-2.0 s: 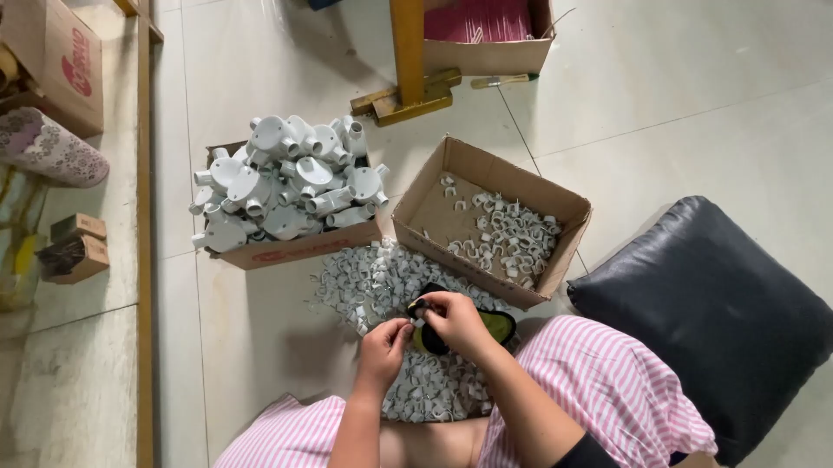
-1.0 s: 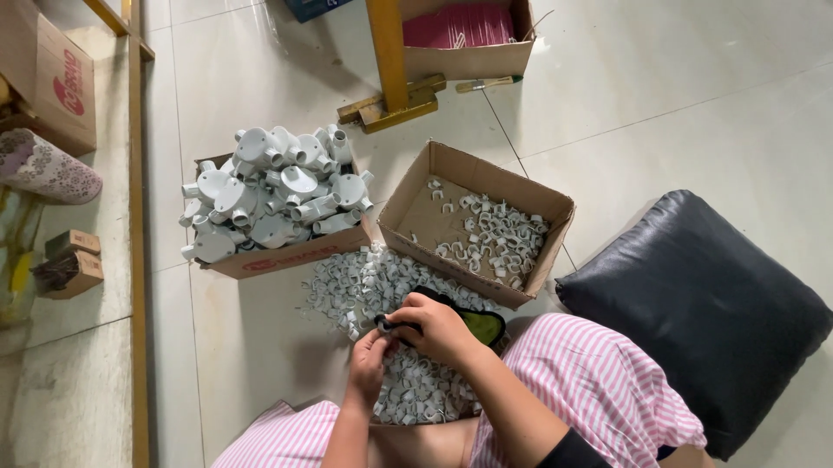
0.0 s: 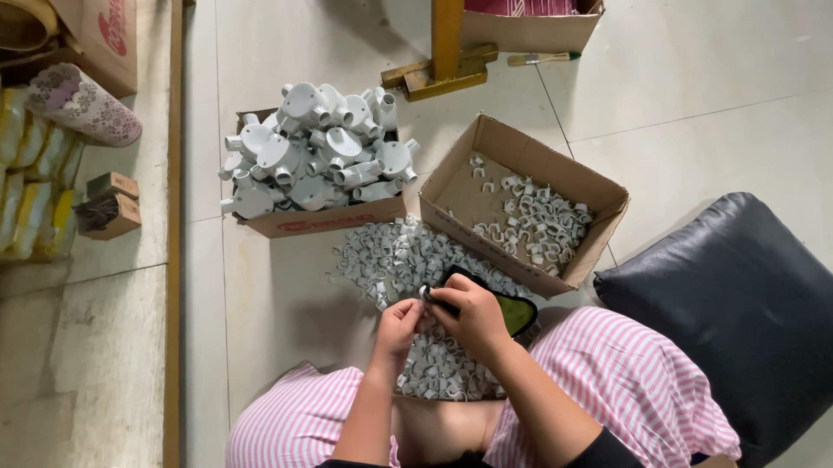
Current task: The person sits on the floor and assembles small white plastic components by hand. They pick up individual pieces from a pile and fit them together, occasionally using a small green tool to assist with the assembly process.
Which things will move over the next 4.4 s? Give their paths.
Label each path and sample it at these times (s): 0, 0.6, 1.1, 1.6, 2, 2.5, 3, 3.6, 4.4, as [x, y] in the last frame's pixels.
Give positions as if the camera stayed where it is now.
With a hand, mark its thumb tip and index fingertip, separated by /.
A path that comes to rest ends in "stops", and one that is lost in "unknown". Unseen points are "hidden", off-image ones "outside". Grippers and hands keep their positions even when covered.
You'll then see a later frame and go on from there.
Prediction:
black and green cloth: [492, 306] [498, 299] [500, 298] [482, 298] [493, 304] [492, 304] [493, 305] [486, 302] [491, 278]
left hand: [424, 300]/[428, 314] [423, 301]/[430, 320] [433, 295]/[438, 318] [415, 286]/[426, 294] [420, 297]/[414, 315] [420, 296]/[415, 312] [427, 290]/[427, 292] [427, 293]/[425, 290] [425, 318]/[422, 306]
right hand: [433, 303]/[430, 298] [437, 304]/[428, 300] [439, 297]/[427, 288] [441, 281]/[456, 280] [428, 289]/[423, 277] [425, 289]/[420, 276] [443, 266]/[435, 280] [436, 275]/[428, 284] [512, 231]/[508, 237]

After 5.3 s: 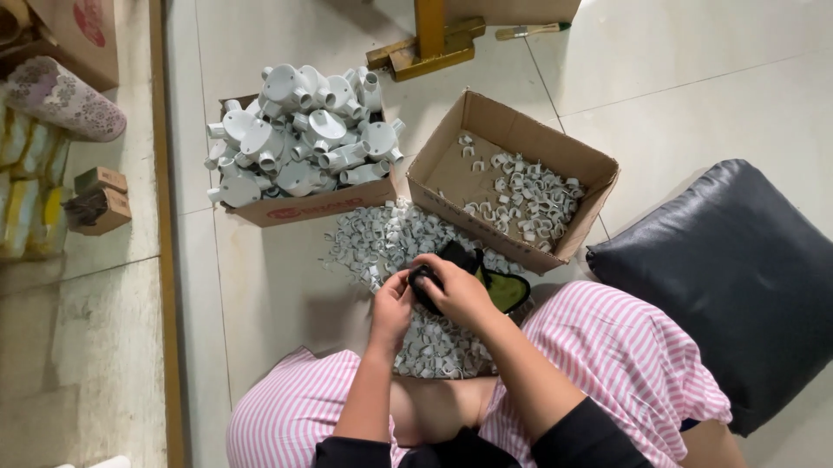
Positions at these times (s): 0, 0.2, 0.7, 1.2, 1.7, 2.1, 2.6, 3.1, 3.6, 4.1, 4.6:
black and green cloth: [479, 278] [480, 283] [484, 287] [481, 281] [462, 278] [484, 284] [475, 279] [473, 279] [469, 278] [470, 274] [466, 257]
small white plastic clip: hidden [416, 268] [420, 277] [425, 285] [405, 271] [410, 268] [402, 290] [407, 289] [403, 270] [418, 263] hidden
left hand: [418, 279]/[422, 270] [414, 284]/[416, 273] [428, 285]/[424, 275] [421, 286]/[420, 274] [397, 274]/[388, 274] [401, 273]/[397, 269] [396, 273]/[389, 272] [399, 275]/[391, 269] [392, 270]/[386, 264] [410, 271]/[402, 268] [413, 315]/[413, 304]
right hand: [419, 280]/[411, 261] [419, 282]/[417, 265] [431, 272]/[428, 269] [428, 264]/[422, 274] [438, 262]/[438, 271] [430, 261]/[429, 255] [413, 297]/[405, 291] [416, 282]/[408, 276] [405, 287]/[405, 264] [415, 275]/[416, 260] [481, 219]/[484, 219]

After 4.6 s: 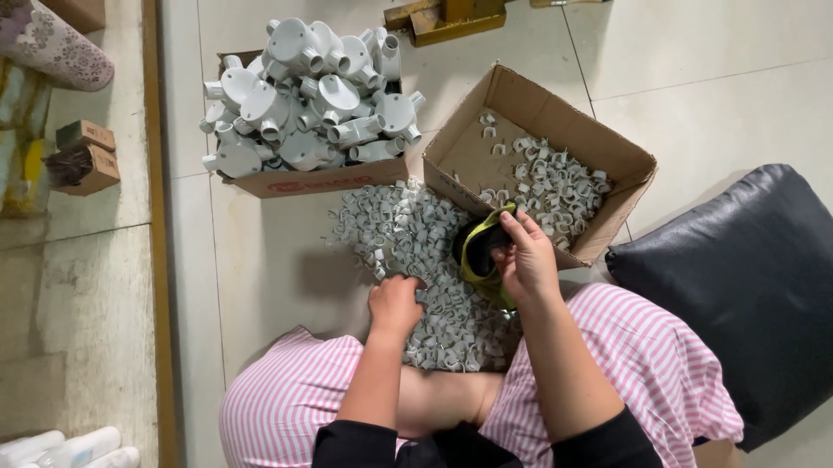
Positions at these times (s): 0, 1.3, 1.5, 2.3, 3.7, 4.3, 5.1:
black and green cloth: [484, 252] [494, 276] [495, 276] [489, 270] [487, 277] [493, 254] [482, 258]
small white plastic clip: hidden hidden [422, 268] hidden [424, 262] [540, 191] hidden
left hand: [418, 303]/[420, 292] [422, 277]/[421, 247] [428, 274]/[429, 250] [431, 282]/[433, 261] [425, 268]/[429, 255] [424, 285]/[415, 267] [420, 266]/[421, 259]
right hand: [505, 213]/[508, 212] [425, 276]/[424, 264] [425, 283]/[429, 276] [443, 254]/[434, 254] [444, 259]/[438, 249] [539, 220]/[547, 212] [500, 236]/[491, 212]

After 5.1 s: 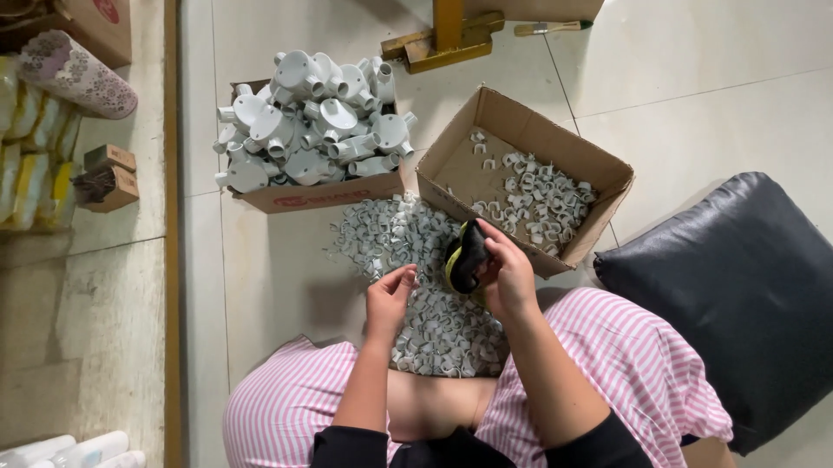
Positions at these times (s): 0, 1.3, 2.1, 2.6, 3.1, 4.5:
black and green cloth: [469, 260] [459, 267] [478, 284] [480, 284] [482, 284] [477, 279]
small white plastic clip: [413, 276] [417, 279] [422, 275] [427, 291] [425, 283] [421, 278]
left hand: [413, 271]/[414, 265] [416, 273]/[423, 267] [411, 276]/[421, 270] [421, 284]/[424, 288] [417, 275]/[423, 290] [409, 272]/[413, 290]
right hand: [484, 239]/[476, 217] [465, 235]/[458, 235] [422, 280]/[431, 280] [437, 298]/[441, 303] [428, 292]/[426, 270] [429, 286]/[430, 292]

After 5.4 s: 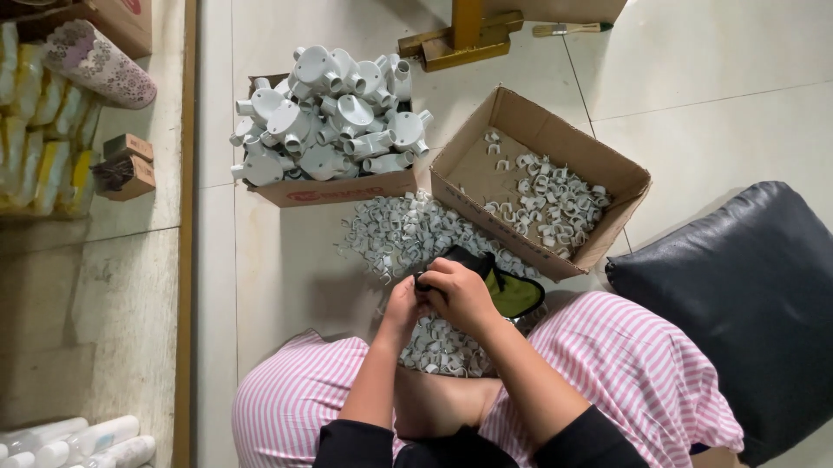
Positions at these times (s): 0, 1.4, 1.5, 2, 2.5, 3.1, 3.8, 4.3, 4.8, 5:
black and green cloth: [495, 285] [464, 259] [477, 255] [478, 256] [487, 273] [487, 276] [481, 276] [481, 273] [457, 271] [480, 276]
left hand: [421, 275]/[430, 288] [405, 262]/[412, 270] [415, 281]/[407, 267] [426, 293]/[425, 282] [420, 270]/[416, 250] [420, 272]/[429, 269] [411, 263]/[416, 280] [405, 259]/[415, 285] [403, 259]/[405, 285] [401, 259]/[405, 283]
right hand: [429, 290]/[425, 286] [485, 223]/[473, 233] [531, 214]/[505, 229] [499, 227]/[497, 236] [432, 279]/[426, 261] [437, 272]/[423, 263] [421, 288]/[417, 277] [429, 278]/[431, 269] [435, 264]/[435, 250] [418, 290]/[417, 273]

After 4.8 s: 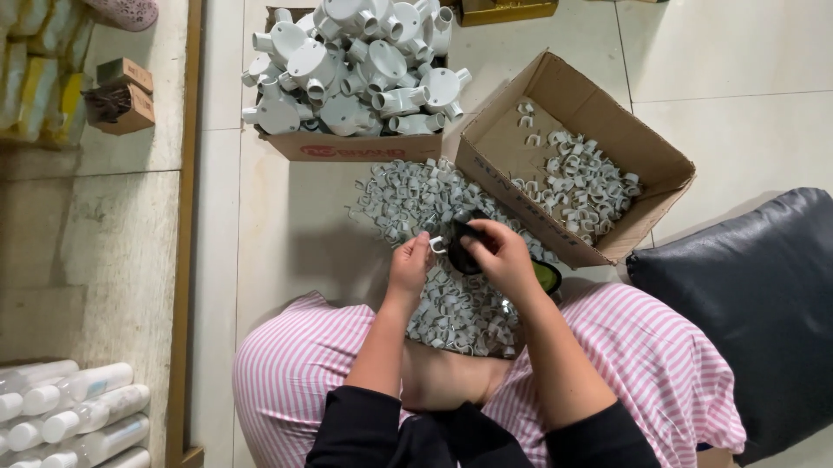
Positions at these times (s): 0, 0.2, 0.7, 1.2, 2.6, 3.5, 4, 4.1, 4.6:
black and green cloth: [484, 252] [508, 260] [517, 262] [515, 262] [516, 233] [506, 232] [514, 258] stops
small white plastic clip: [437, 244] [433, 244] [445, 256] [457, 247] [571, 200] hidden hidden hidden hidden
left hand: [424, 232]/[424, 260] [422, 232]/[425, 258] [435, 240]/[437, 268] [447, 240]/[448, 269] [439, 261]/[429, 230] [443, 246]/[441, 230] [442, 241]/[438, 229] [443, 235]/[445, 228] [450, 246]/[448, 235]
right hand: [461, 243]/[463, 227] [441, 268]/[440, 250] [453, 261]/[456, 259] [451, 257]/[457, 248] [582, 194]/[556, 219] [528, 209]/[523, 216] [452, 248]/[442, 230] [454, 249]/[445, 227] [451, 243]/[446, 234]

